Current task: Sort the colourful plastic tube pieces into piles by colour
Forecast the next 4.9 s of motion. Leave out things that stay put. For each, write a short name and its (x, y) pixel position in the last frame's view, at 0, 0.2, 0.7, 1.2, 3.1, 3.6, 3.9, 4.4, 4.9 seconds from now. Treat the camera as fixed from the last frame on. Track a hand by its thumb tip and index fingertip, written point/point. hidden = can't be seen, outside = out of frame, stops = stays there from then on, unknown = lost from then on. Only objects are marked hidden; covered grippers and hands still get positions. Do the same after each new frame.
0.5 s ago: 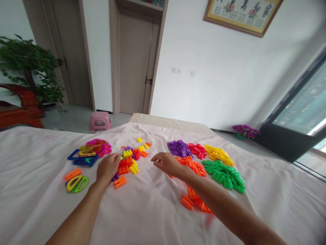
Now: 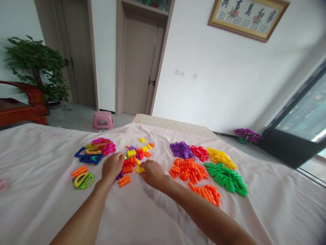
yellow tube piece: (140, 170) (156, 165) (223, 155) hidden hidden hidden hidden hidden hidden
yellow tube piece: (143, 140) (143, 140) (143, 140) (143, 140) (143, 140) (143, 140) (143, 140) (143, 156) (149, 151)
bunch of mixed-colour tube pieces: (131, 161) (131, 161) (131, 161) (131, 161) (138, 167) (136, 170) stops
left hand: (123, 156)/(125, 156) (123, 156)/(125, 157) (123, 156)/(123, 157) (124, 156)/(124, 156) (157, 150)/(157, 147) (147, 155)/(142, 159) unknown
right hand: (142, 174)/(140, 168) (159, 168)/(155, 164) (225, 157)/(223, 155) (216, 155)/(213, 150) (153, 187)/(149, 186) (153, 186)/(149, 185) (153, 186)/(149, 186) (153, 186)/(149, 185) (153, 187)/(150, 182)

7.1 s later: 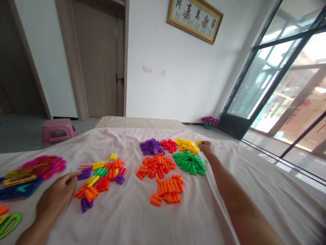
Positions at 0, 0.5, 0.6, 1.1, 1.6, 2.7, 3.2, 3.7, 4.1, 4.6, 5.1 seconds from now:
yellow tube piece: (113, 157) (113, 157) (113, 157) (113, 157) (113, 156) (174, 153) (199, 151) hidden hidden hidden hidden
yellow tube piece: hidden hidden hidden hidden hidden hidden hidden hidden hidden (118, 171) (154, 146)

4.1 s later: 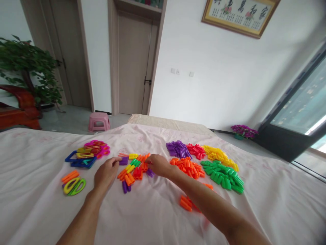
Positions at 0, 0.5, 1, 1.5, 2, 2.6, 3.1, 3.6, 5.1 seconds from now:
yellow tube piece: hidden (149, 166) (183, 149) (212, 160) (239, 171) hidden hidden hidden hidden
yellow tube piece: (129, 168) (129, 168) (129, 168) (129, 168) (129, 168) (129, 168) (129, 167) (124, 171) (159, 158)
left hand: (117, 161)/(121, 160) (117, 161)/(121, 160) (118, 162)/(120, 161) (118, 162)/(119, 161) (117, 162)/(119, 161) (117, 162)/(121, 160) (117, 161)/(121, 160) (123, 163)/(125, 162) (127, 159)/(127, 157)
right hand: (151, 165)/(145, 165) (149, 170)/(147, 165) (183, 151)/(182, 150) unknown

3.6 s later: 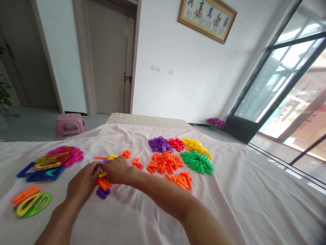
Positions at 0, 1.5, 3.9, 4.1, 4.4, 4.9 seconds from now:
yellow tube piece: (103, 174) (140, 155) (208, 154) hidden hidden hidden
left hand: (101, 166)/(103, 165) (105, 161)/(105, 160) (100, 166)/(101, 167) (101, 167)/(102, 165) (101, 165)/(103, 164) (99, 166)/(103, 162)
right hand: (104, 176)/(107, 172) (141, 152)/(139, 155) (208, 148)/(208, 144) (204, 143)/(202, 139) (159, 153)/(154, 151) (116, 164)/(119, 157)

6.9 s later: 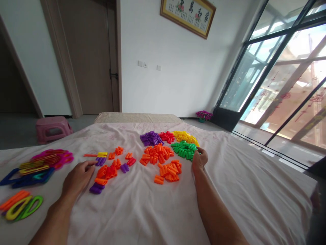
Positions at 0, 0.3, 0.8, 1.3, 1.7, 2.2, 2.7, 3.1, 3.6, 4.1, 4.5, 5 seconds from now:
purple tube piece: (125, 168) (125, 168) (125, 168) (125, 168) (125, 168) (125, 168) (125, 168) (124, 167) (130, 159) (146, 136) (143, 137) hidden
bunch of orange tube pieces: (170, 171) (170, 171) (170, 171) (167, 172) (165, 175) (162, 175) (161, 176) (163, 175) stops
right hand: (196, 150)/(196, 147) (187, 146)/(186, 144) (154, 154)/(149, 153) (171, 157)/(172, 161) (165, 164)/(164, 163) (158, 169)/(159, 164) (153, 169)/(151, 167) (122, 174)/(125, 169) (134, 159)/(131, 159) (146, 138)/(145, 140) (145, 137)/(142, 137) (144, 143)/(142, 144)

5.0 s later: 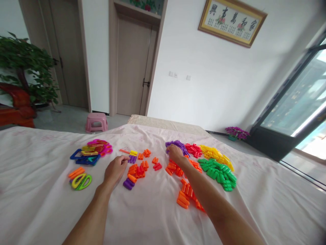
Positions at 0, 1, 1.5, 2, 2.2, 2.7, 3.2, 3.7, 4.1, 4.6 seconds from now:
orange tube piece: hidden hidden hidden hidden hidden (144, 165) (147, 165) (148, 160) (148, 161) (177, 159)
orange tube piece: hidden hidden hidden hidden hidden (141, 172) (143, 174) (142, 170) (152, 177) (152, 177)
red tube piece: hidden hidden hidden hidden hidden hidden (140, 176) (140, 158) (128, 191) (128, 191)
left hand: (126, 161)/(129, 159) (126, 161)/(129, 160) (126, 161)/(128, 160) (126, 161)/(128, 160) (126, 161)/(128, 160) (126, 160)/(129, 159) (126, 161)/(129, 159) (141, 161)/(142, 158) (143, 164)/(144, 163) (123, 156)/(123, 154)
right hand: (170, 152)/(167, 152) (158, 169)/(157, 167) unknown

